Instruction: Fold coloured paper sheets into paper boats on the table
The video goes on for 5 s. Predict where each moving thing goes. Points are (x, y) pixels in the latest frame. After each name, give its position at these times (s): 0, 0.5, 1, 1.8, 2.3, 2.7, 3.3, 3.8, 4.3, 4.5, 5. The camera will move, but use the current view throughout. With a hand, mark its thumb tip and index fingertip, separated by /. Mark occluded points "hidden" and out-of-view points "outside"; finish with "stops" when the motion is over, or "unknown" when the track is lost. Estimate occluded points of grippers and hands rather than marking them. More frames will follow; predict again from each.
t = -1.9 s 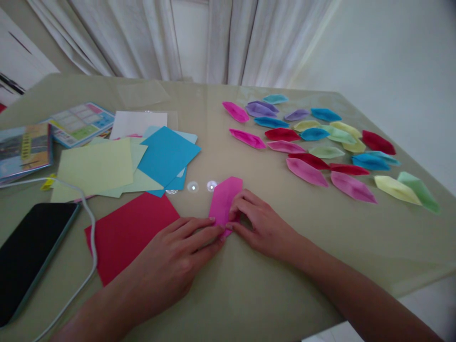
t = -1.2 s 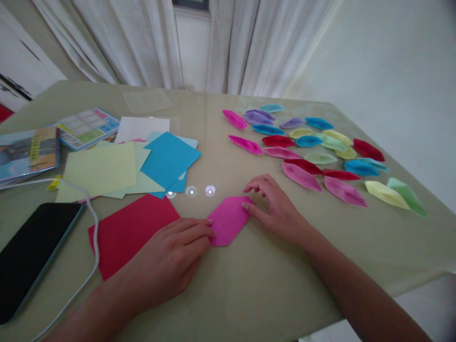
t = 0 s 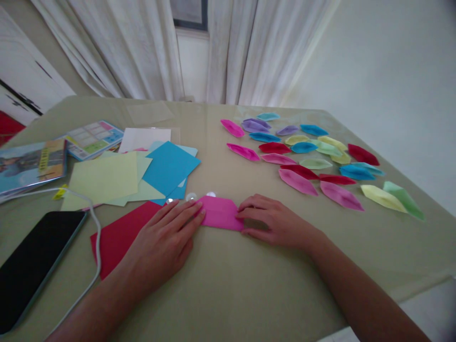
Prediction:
pink origami paper boat: (219, 213) (208, 216) (209, 216) (210, 215) (210, 216) (210, 216) (210, 217) (210, 217) (205, 223) (213, 221) (215, 221)
left hand: (190, 230)/(207, 213) (207, 241)/(214, 232) (209, 241)/(216, 245) (210, 232)/(209, 236) (210, 232)/(209, 236) (209, 231)/(213, 228) (210, 228)/(214, 228) (204, 231)/(216, 228) (184, 216)/(190, 211) (190, 216)/(193, 204) (195, 220)/(192, 214)
right hand: (243, 233)/(235, 221) (221, 243)/(221, 232) (223, 251)/(223, 245) (224, 258)/(225, 248) (224, 262)/(227, 250) (223, 269)/(220, 246) (225, 268)/(224, 252) (226, 262)/(229, 253) (226, 261)/(226, 248) (230, 247)/(236, 238) (232, 230)/(236, 219)

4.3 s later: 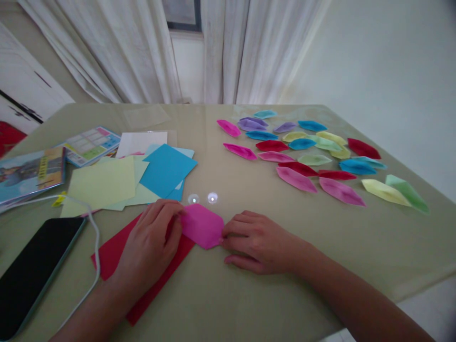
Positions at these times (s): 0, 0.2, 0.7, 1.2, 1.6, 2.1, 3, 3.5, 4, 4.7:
pink origami paper boat: (202, 225) (210, 222) (213, 223) (213, 214) (214, 213) (215, 218) (219, 214) (221, 216) (215, 224) (217, 230)
left hand: (181, 218)/(187, 214) (188, 219)/(190, 206) (192, 222)/(190, 216) (189, 218)/(189, 206) (186, 218)/(191, 200) (193, 226)/(192, 206) (197, 233)/(193, 217) (199, 243)/(202, 236) (200, 245)/(204, 248) (206, 246)/(212, 240)
right hand: (224, 263)/(225, 249) (228, 248)/(234, 238) (231, 231)/(234, 219) (235, 215)/(237, 201) (236, 213)/(240, 203) (239, 209)/(240, 204) (243, 202)/(244, 198) (243, 199)/(244, 198) (235, 226)/(231, 208) (226, 260)/(222, 255)

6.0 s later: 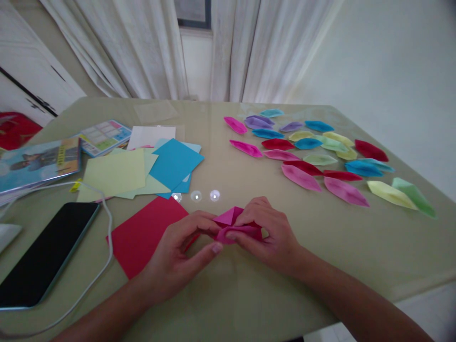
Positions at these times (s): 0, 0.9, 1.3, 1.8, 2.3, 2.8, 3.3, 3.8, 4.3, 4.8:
pink origami paper boat: (234, 226) (237, 228) (234, 233) (231, 237) (233, 247) (233, 253) stops
left hand: (218, 241)/(224, 232) (221, 243)/(232, 239) (212, 233)/(214, 224) (213, 229)/(221, 224) (212, 231)/(223, 228) (213, 233)/(225, 228) (219, 236)/(222, 226) (215, 232)/(223, 227) stops
right hand: (227, 234)/(235, 232) (229, 240)/(232, 237) (228, 237)/(231, 234) (228, 239)/(229, 237) (227, 243)/(230, 241) (229, 235)/(233, 237) (231, 239)/(233, 238) (234, 240)/(237, 240) stops

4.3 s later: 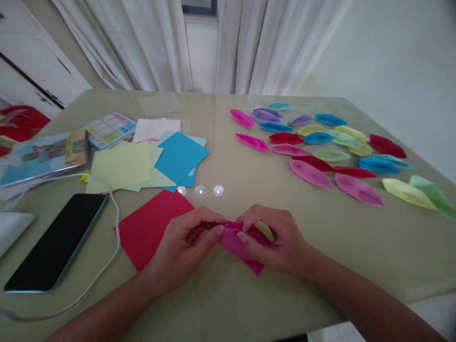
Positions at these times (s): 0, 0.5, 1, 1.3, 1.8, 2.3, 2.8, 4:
pink origami paper boat: (242, 247) (242, 249) (243, 253) (242, 253) (242, 255) (243, 258) (247, 259) (239, 209)
left hand: (222, 229)/(229, 226) (222, 228)/(228, 223) (220, 230)/(225, 232) (223, 232)/(229, 231) (224, 232)/(226, 232) (223, 227)/(225, 229) (226, 225)/(228, 227) (224, 232)/(221, 197)
right hand: (242, 236)/(245, 237) (241, 238)/(244, 236) (240, 238)/(241, 238) (241, 238)/(242, 238) (240, 233)/(239, 229) (237, 229)/(234, 232) (238, 223)/(241, 233) (260, 185)/(260, 193)

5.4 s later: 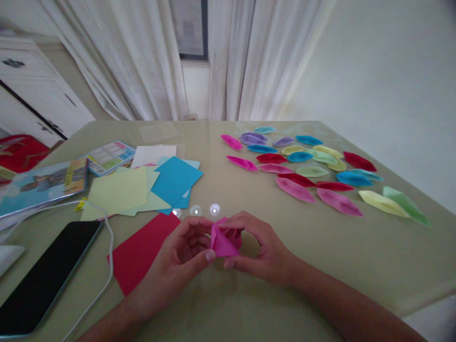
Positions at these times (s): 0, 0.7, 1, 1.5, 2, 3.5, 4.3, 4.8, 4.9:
pink origami paper boat: (226, 239) (227, 252) (228, 258) (231, 261) (239, 268) (248, 301) (241, 292) (237, 280) (239, 279)
left hand: (215, 248)/(214, 227) (205, 237)/(211, 236) (204, 239)/(213, 240) (215, 266)/(221, 257) (211, 262)/(215, 266) (220, 267)/(218, 251) (221, 262)/(222, 255) (220, 258)/(220, 248) (220, 257)/(220, 247)
right hand: (223, 272)/(218, 228) (238, 226)/(233, 222) (239, 227)/(231, 225) (241, 234)/(228, 236) (242, 230)/(232, 231) (227, 255)/(229, 255) (228, 250)/(229, 248) (228, 257)/(227, 246) (229, 249)/(229, 245)

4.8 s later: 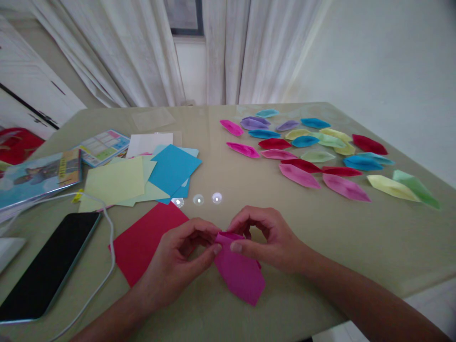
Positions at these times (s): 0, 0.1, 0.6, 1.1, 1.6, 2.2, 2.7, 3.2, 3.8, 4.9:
pink origami paper boat: (239, 268) (241, 267) (244, 261) (247, 257) (241, 260) (237, 264) (233, 244) (219, 217) (221, 217) (224, 223)
left hand: (221, 246)/(221, 236) (222, 245)/(221, 236) (224, 245)/(226, 239) (223, 244)/(221, 255) (219, 242)/(220, 242) (217, 237)/(217, 237) (217, 233)/(215, 235) (211, 225)/(209, 223) (208, 223)/(212, 231) (223, 237)/(224, 243)
right hand: (230, 247)/(228, 234) (230, 238)/(231, 234) (229, 232)/(233, 231) (232, 228)/(234, 233) (224, 243)/(232, 244) (227, 236)/(227, 242) (228, 231)/(235, 240) (238, 215)/(240, 216) (242, 205)/(245, 218) (240, 212)/(248, 235)

